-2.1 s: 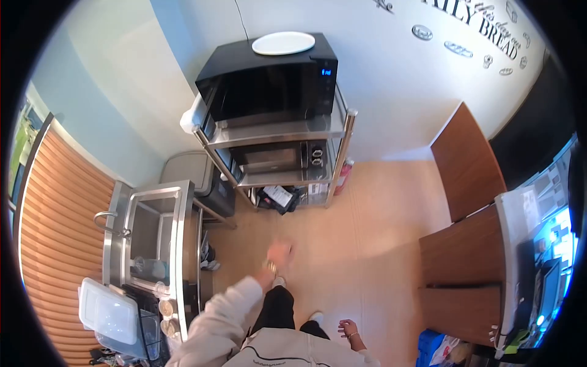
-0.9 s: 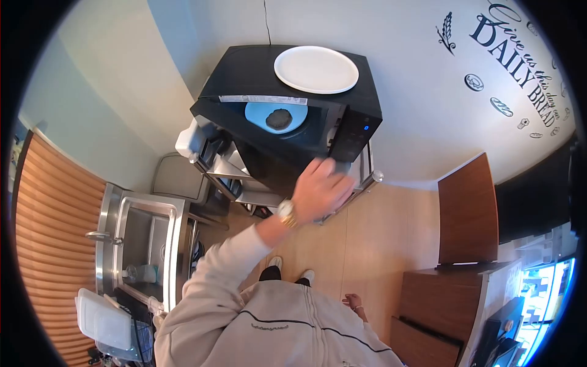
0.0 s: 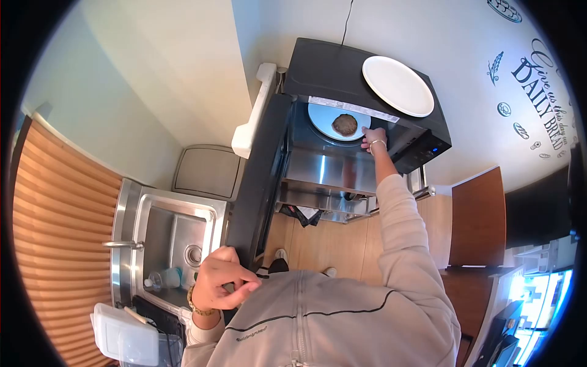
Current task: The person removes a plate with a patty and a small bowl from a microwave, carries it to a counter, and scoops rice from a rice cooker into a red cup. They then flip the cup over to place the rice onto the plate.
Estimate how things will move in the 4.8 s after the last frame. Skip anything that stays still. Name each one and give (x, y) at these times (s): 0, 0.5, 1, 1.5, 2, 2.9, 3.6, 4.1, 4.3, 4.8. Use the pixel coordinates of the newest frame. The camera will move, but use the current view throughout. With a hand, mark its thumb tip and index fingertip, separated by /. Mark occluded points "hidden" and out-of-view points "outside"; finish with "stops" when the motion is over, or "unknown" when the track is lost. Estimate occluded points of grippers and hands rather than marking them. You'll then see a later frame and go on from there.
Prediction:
black microwave door: (261, 174) (264, 176) (266, 176) (266, 174) (265, 172) (266, 176) (280, 215) (279, 244) (279, 244) hidden
white round plate with patty and small bowl: (339, 119) (342, 121) (341, 121) (342, 123) (343, 127) (365, 191) (409, 305) (396, 361) outside outside
left hand: (252, 285)/(255, 282) (250, 288)/(249, 287) (250, 288)/(253, 286) (250, 288)/(254, 287) (251, 287)/(250, 285) (254, 299)/(265, 292) (296, 309)/(290, 277) outside/(375, 328) (393, 321)/(397, 327) (388, 360)/(389, 362)
right hand: (364, 127)/(366, 135) (367, 130)/(365, 133) (365, 131)/(364, 131) (365, 135)/(367, 132) (368, 141)/(370, 137) (394, 214)/(395, 208) (414, 323)/(419, 319) outside outside outside

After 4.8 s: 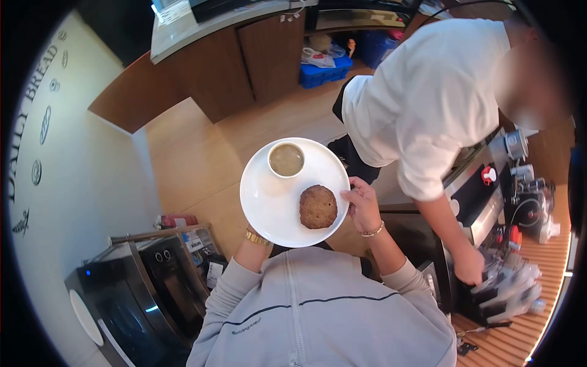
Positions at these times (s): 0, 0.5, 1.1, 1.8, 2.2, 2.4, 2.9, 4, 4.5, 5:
white round plate with patty and small bowl: (295, 192) (298, 181) (311, 156) (464, 117) (505, 165) (515, 196) (492, 275) (480, 279) stops
red plastic cup with handle: (487, 175) (487, 175) (487, 175) (487, 175) (487, 175) (487, 175) (487, 175) (487, 240) (488, 239) (520, 222)
white plastic rice paddle: (492, 174) (492, 174) (492, 174) (492, 174) (492, 174) (492, 174) (492, 174) (492, 174) (464, 237) (499, 232)
left hand: (272, 193)/(281, 177) (287, 178)/(294, 162) unknown
right hand: (342, 190)/(341, 183) (340, 195)/(342, 188) (349, 184)/(353, 177) (476, 147)/(478, 148) (508, 189)/(509, 191) (513, 214)/(513, 217) (481, 282)/(479, 286) (467, 282)/(462, 283) (495, 241)/(498, 251) (520, 241)/(521, 244)

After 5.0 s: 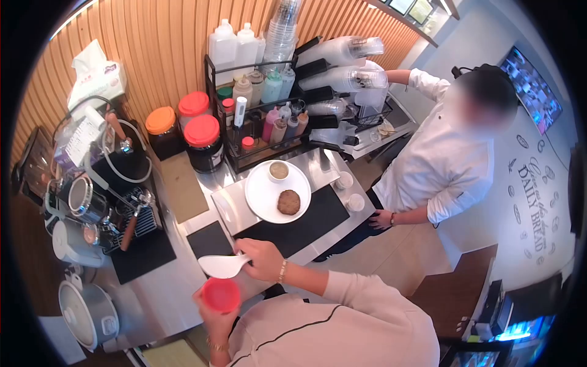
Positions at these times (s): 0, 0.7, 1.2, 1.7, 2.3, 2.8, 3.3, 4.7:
red plastic cup with handle: (221, 295) hidden hidden outside hidden outside (95, 359) (93, 360)
white plastic rice paddle: (228, 265) (35, 273) (73, 314) (46, 275) (132, 265) (127, 264) (78, 315) (89, 318)
glass rice cooker lid with white knob: (76, 315) (76, 315) (72, 326) hidden (112, 301) (97, 314) stops

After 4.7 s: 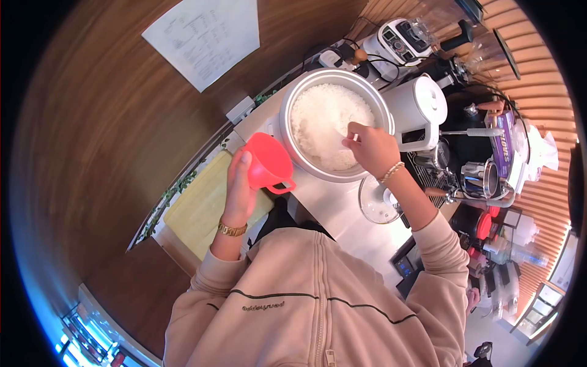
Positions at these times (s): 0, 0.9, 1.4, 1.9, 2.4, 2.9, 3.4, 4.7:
red plastic cup with handle: (267, 161) (363, 107) (355, 118) (287, 130) (271, 168) (272, 167) (320, 137) (347, 119)
white plastic rice paddle: (334, 139) (393, 118) (393, 123) (371, 128) (317, 134) (334, 148) (371, 130) (364, 125)
left hand: (242, 152)/(257, 143) (358, 89)/(353, 89) (332, 86)/(352, 89) (245, 113)/(279, 101) (233, 168)/(261, 147) (233, 162)/(262, 144) (315, 120)/(312, 116) (337, 99)/(337, 99)
right hand: (347, 143)/(352, 141) (401, 145)/(404, 132) (416, 154)/(421, 144) (395, 145)/(395, 135) (337, 145)/(336, 139) (343, 150)/(349, 151) (386, 144)/(394, 151) (376, 156)/(376, 131)

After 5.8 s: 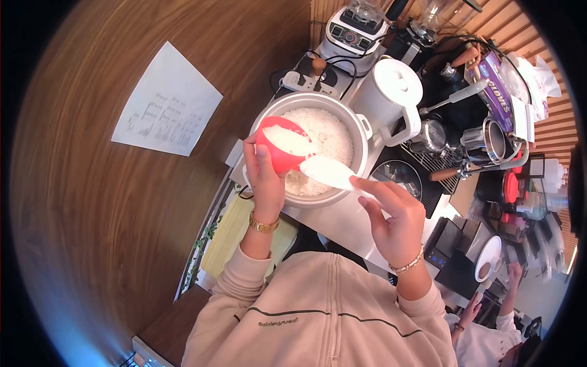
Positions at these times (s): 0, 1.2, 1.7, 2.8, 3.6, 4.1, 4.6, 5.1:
red plastic cup with handle: (283, 145) (309, 171) (282, 162) (290, 175) (313, 199) (309, 196) (268, 219) (252, 207)
white plastic rice paddle: (336, 174) (323, 168) (322, 149) (330, 192) (323, 186) (328, 180) (349, 139) (337, 123)
left hand: (251, 145)/(267, 133) (271, 146)/(308, 143) (238, 158)/(264, 134) (250, 172)/(271, 150) (285, 172)/(313, 166) (283, 168)/(310, 163) (238, 202)/(264, 192) (243, 199)/(265, 182)
right hand: (370, 202)/(360, 182) (341, 163)/(360, 168) (344, 151)/(363, 164) (363, 189)/(377, 194) (363, 165)/(354, 167) (363, 167)/(367, 163) (378, 151)/(378, 149) (344, 150)/(349, 139)

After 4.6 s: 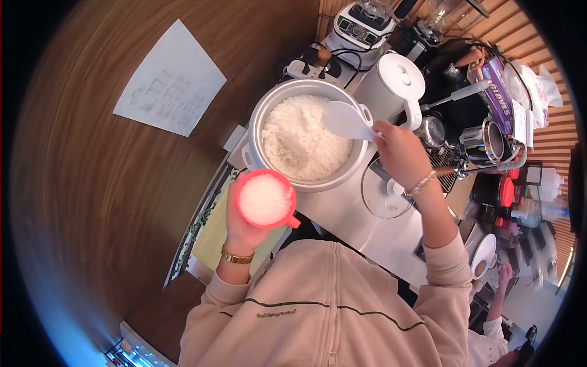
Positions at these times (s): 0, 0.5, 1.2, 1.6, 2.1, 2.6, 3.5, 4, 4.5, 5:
red plastic cup with handle: (265, 199) (249, 186) (294, 198) (256, 173) (262, 184) (242, 200) (249, 199) (242, 201) stops
white plastic rice paddle: (351, 124) (340, 109) (346, 110) (352, 112) (353, 112) (326, 104) (279, 135) (285, 139) (294, 145) (295, 143)
left hand: (236, 179)/(263, 171) (242, 177)/(265, 162) (278, 195)/(298, 169) (243, 156)/(271, 153) (250, 173)/(281, 159) (217, 190)/(247, 174) (223, 187)/(253, 175) (217, 194)/(243, 181) stops
right hand: (380, 138)/(379, 136) (345, 137)/(351, 125) (347, 145)/(355, 130) (352, 147)/(360, 133) (361, 146)/(364, 133) (351, 123)/(346, 107) (303, 153)/(296, 133) (300, 155)/(297, 143) (310, 150)/(303, 144) (307, 151)/(306, 143)

